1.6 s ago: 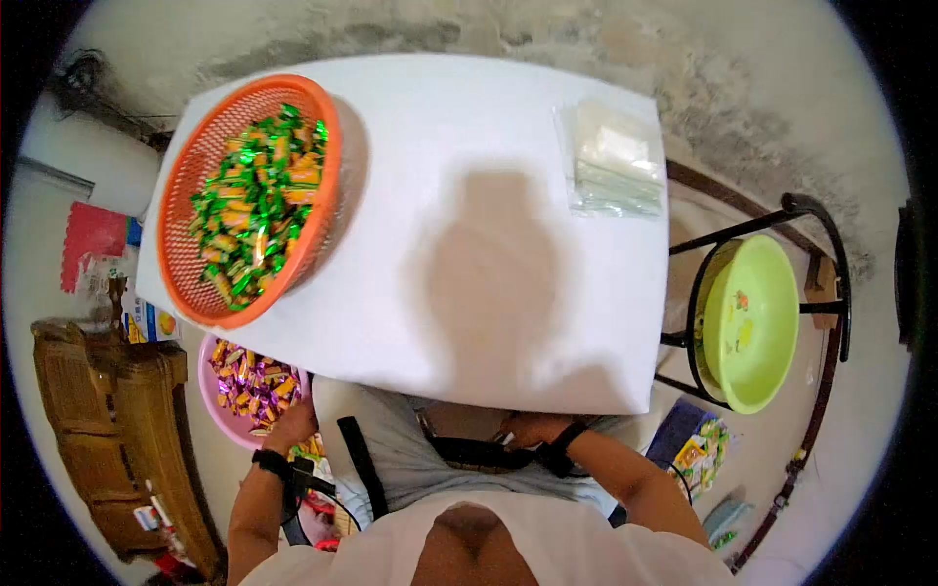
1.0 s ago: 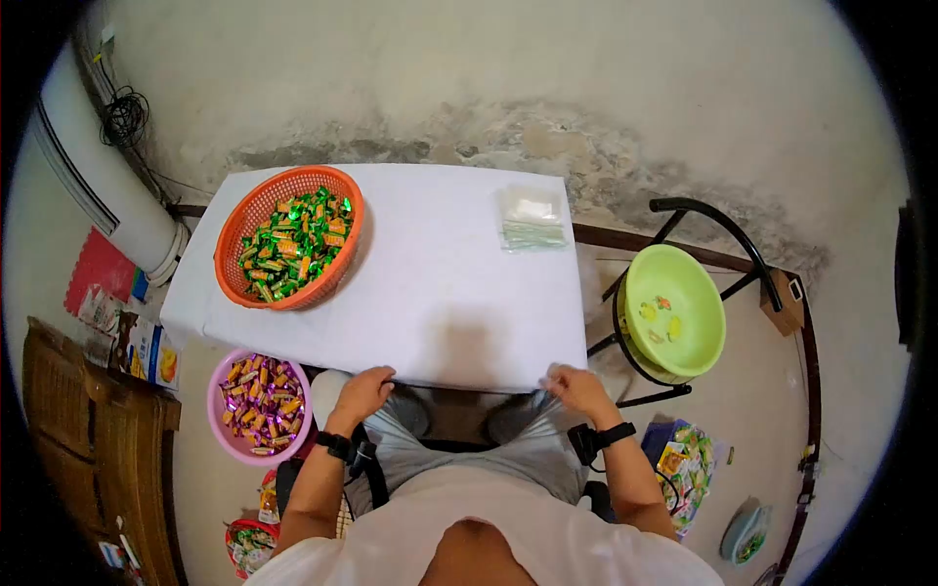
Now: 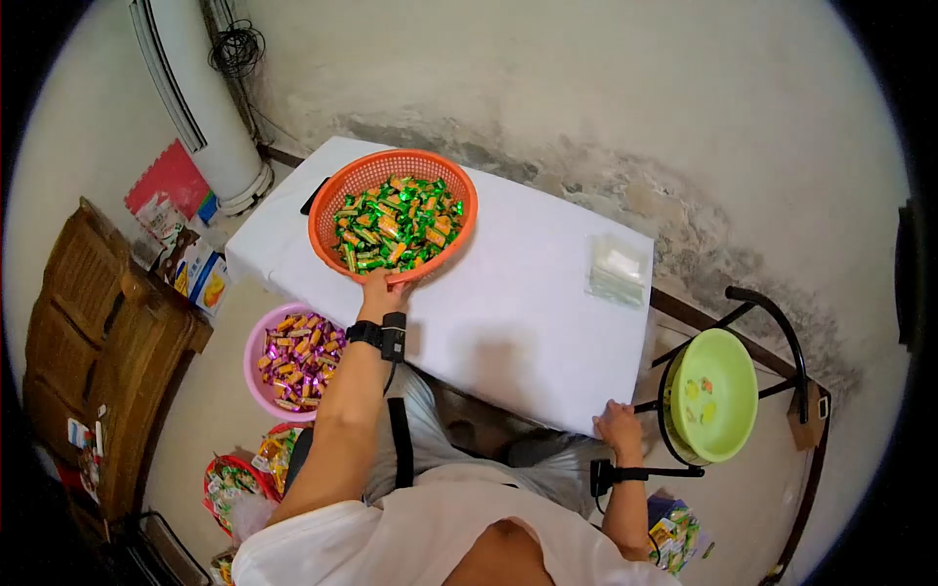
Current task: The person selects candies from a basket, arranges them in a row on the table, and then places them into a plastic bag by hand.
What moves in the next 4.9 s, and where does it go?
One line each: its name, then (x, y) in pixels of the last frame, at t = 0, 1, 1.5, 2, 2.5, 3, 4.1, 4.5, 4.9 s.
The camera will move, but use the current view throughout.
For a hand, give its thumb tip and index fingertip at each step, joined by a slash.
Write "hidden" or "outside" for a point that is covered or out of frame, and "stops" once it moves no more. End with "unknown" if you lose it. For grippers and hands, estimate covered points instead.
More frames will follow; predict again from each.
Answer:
orange plastic basket of candies: (393, 217) (416, 195) stops
green and orange wrapped candy: hidden hidden hidden hidden hidden hidden (451, 247) (504, 304) (521, 317)
left hand: (404, 276)/(399, 269) (462, 328)/(458, 307) (461, 328)/(458, 307) (460, 328)/(457, 309) (460, 327)/(457, 309) (447, 285)/(447, 280) (450, 253)/(451, 242) (501, 313)/(498, 294) (495, 335)/(492, 311)
right hand: (594, 419)/(611, 402) (622, 280)/(627, 268) (612, 293)/(614, 280) (620, 283)/(622, 274) (602, 293)/(611, 279) (545, 337)/(565, 315) (550, 337)/(564, 317) (504, 308)/(507, 298) (515, 315)/(519, 310)

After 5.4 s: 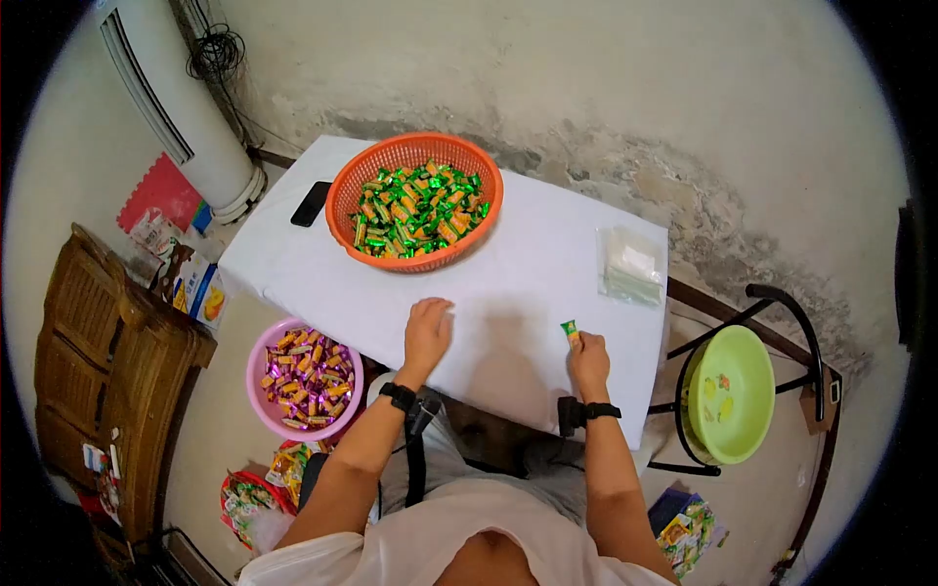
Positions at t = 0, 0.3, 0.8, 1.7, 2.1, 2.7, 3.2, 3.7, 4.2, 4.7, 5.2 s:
green and orange wrapped candy: hidden hidden hidden hidden (389, 223) (483, 311) (526, 344) (516, 348) (545, 356) (523, 342) (526, 343)
left hand: (449, 314)/(447, 301) (440, 242)/(432, 224) (371, 246)/(373, 246) (392, 226)/(394, 210) (374, 220)/(374, 213) (470, 317)/(470, 307) (510, 346)/(512, 340) (498, 349)/(499, 343) (529, 356)/(531, 345) (506, 344)/(509, 335) (508, 348)/(510, 337)
right hand: (576, 338)/(580, 331) (580, 342)/(586, 329) (579, 350)/(589, 330) (584, 348)/(592, 331) (585, 347)/(593, 329) (560, 393)/(593, 370) (561, 396)/(596, 370) (559, 395)/(593, 370) (559, 395)/(592, 369) (575, 392)/(601, 365) (506, 489)/(511, 490)

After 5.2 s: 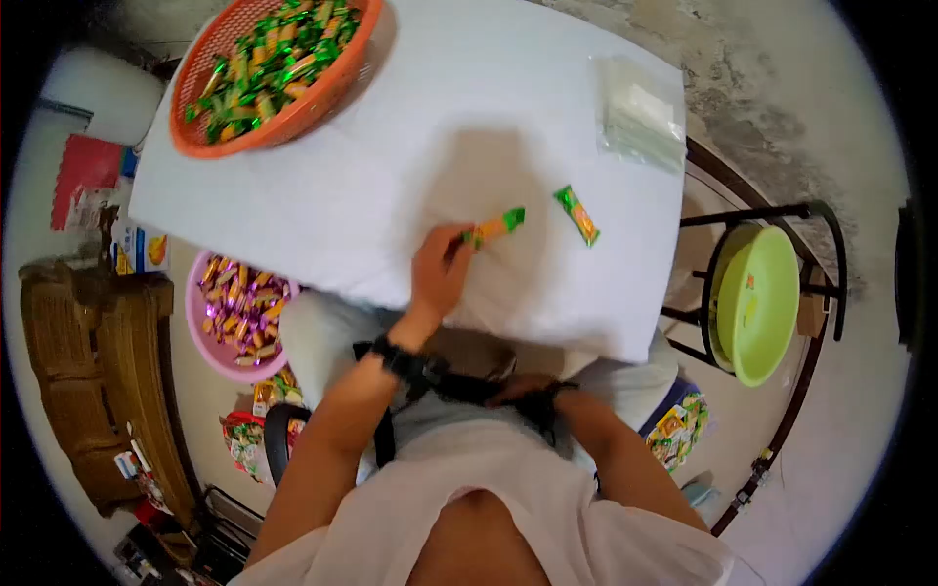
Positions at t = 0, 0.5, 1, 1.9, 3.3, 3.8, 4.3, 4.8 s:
green and orange wrapped candy: (491, 229) (501, 252) (507, 239) (545, 232) (564, 207) (574, 211) stops
green and orange wrapped candy: hidden hidden hidden hidden hidden (425, 127) (522, 209) (544, 219)
left hand: (465, 239)/(467, 222) (475, 266)/(483, 243) (484, 250)/(487, 234) (522, 199)/(527, 195) (297, 69)/(291, 70) (414, 126)/(428, 95) (518, 218)/(522, 206) (461, 169)/(468, 156)
right hand: (488, 404)/(495, 394) (507, 374)/(511, 376) (514, 360)/(516, 337) (566, 236)/(576, 202) (563, 219)/(564, 185) (563, 223)/(583, 187) (532, 243)/(536, 203) (545, 245)/(544, 213)

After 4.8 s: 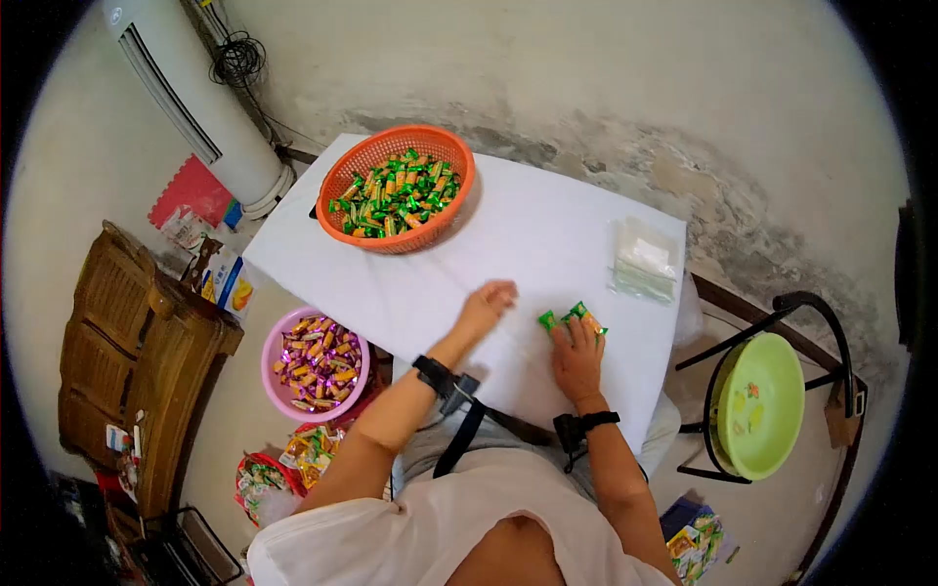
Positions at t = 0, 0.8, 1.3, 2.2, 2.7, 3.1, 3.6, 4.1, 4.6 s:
green and orange wrapped candy: hidden hidden (469, 257) (551, 342) (549, 337) (548, 341) (549, 342) (553, 341) (559, 334)
green and orange wrapped candy: hidden hidden hidden hidden hidden (406, 214) (475, 294) (538, 347) (539, 348)
left hand: (507, 291)/(513, 285) (420, 192)/(421, 193) (448, 234)/(451, 236) (429, 226)/(431, 222) (406, 213)/(404, 197) (398, 213)/(394, 202) (454, 291)/(460, 281) (493, 310)/(499, 304) (418, 210)/(430, 201)
right hand: (558, 350)/(558, 326) (560, 349)/(562, 325) (558, 347)/(567, 321) (549, 347)/(553, 331) (551, 352)/(556, 327) (552, 351)/(553, 329) (547, 351)/(558, 325) (538, 355)/(539, 338) (541, 356)/(543, 335)

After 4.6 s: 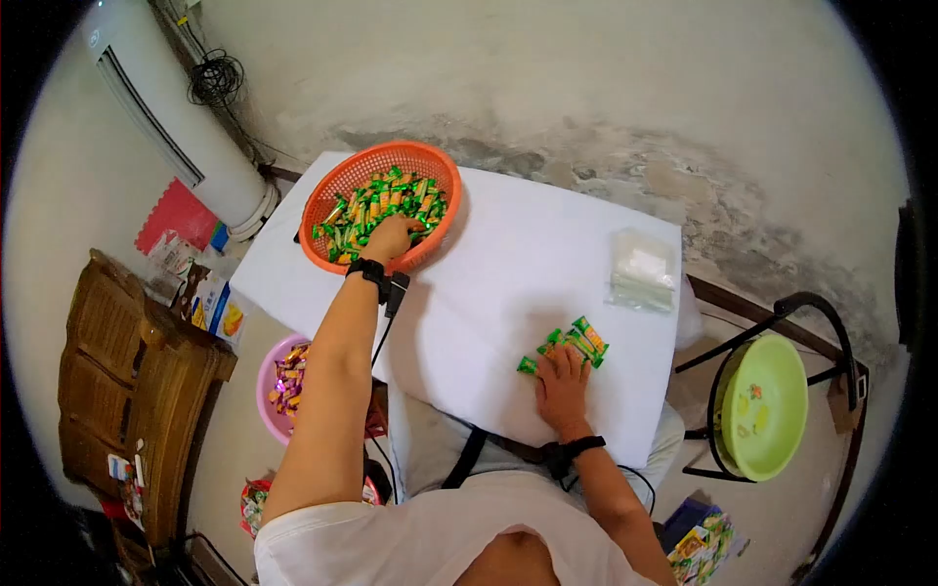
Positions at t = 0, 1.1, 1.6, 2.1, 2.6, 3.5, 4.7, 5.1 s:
green and orange wrapped candy: hidden (480, 318) (529, 375) stops
green and orange wrapped candy: hidden hidden hidden hidden (370, 239) (514, 385) stops
left hand: (405, 232)/(417, 222) (456, 306)/(459, 298) (435, 299)/(441, 295) (378, 237)/(384, 232) (354, 228)/(352, 230) (490, 396)/(483, 387) (394, 229)/(403, 215) (383, 219)/(378, 208)

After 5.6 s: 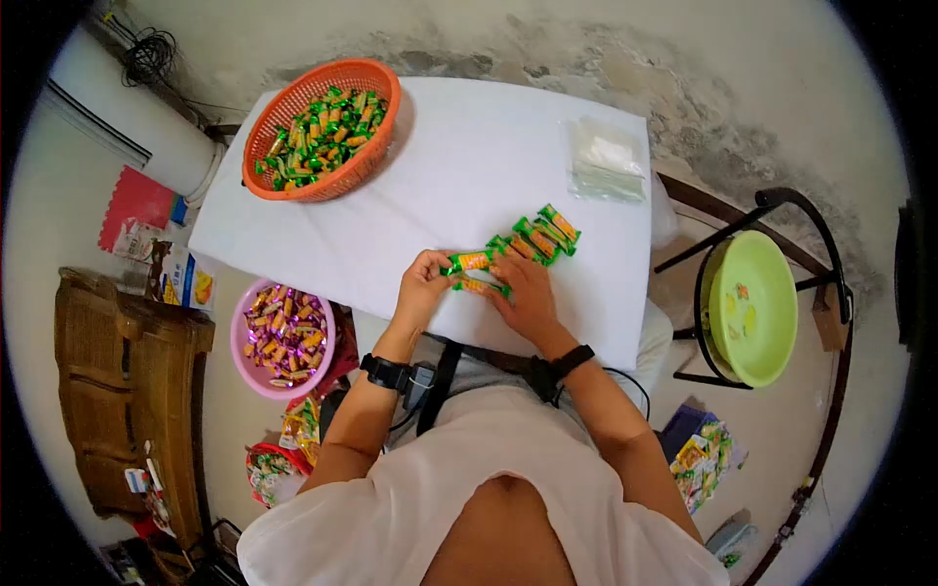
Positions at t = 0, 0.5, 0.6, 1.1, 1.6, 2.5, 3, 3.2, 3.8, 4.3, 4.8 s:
green and orange wrapped candy: (560, 224) (560, 224) (558, 225) (557, 247) stops
green and orange wrapped candy: (554, 236) (554, 236) (548, 234) (544, 250) stops
green and orange wrapped candy: (478, 286) (475, 314) (485, 303) (474, 294) (463, 285) (442, 252) (432, 220) (423, 212) (413, 206) (413, 191) (413, 191)
green and orange wrapped candy: (471, 261) (483, 288) (489, 288) (499, 268) (491, 269) (491, 269) (491, 269) (491, 269) (491, 269) (491, 269) (483, 261)
left hand: (453, 274)/(449, 259) (473, 320)/(460, 271) (488, 321)/(481, 273) (489, 269)/(496, 237) (442, 318)/(432, 276) (438, 264)/(430, 248) (422, 232)/(425, 218) (404, 199)/(411, 188) (418, 219)/(408, 204) (454, 246)/(446, 221) (496, 288)/(493, 261)
right hand: (494, 284)/(498, 255) (518, 268)/(522, 237) (531, 258)/(543, 220) (532, 281)/(554, 237) (527, 295)/(557, 242) (545, 304)/(576, 259) stops

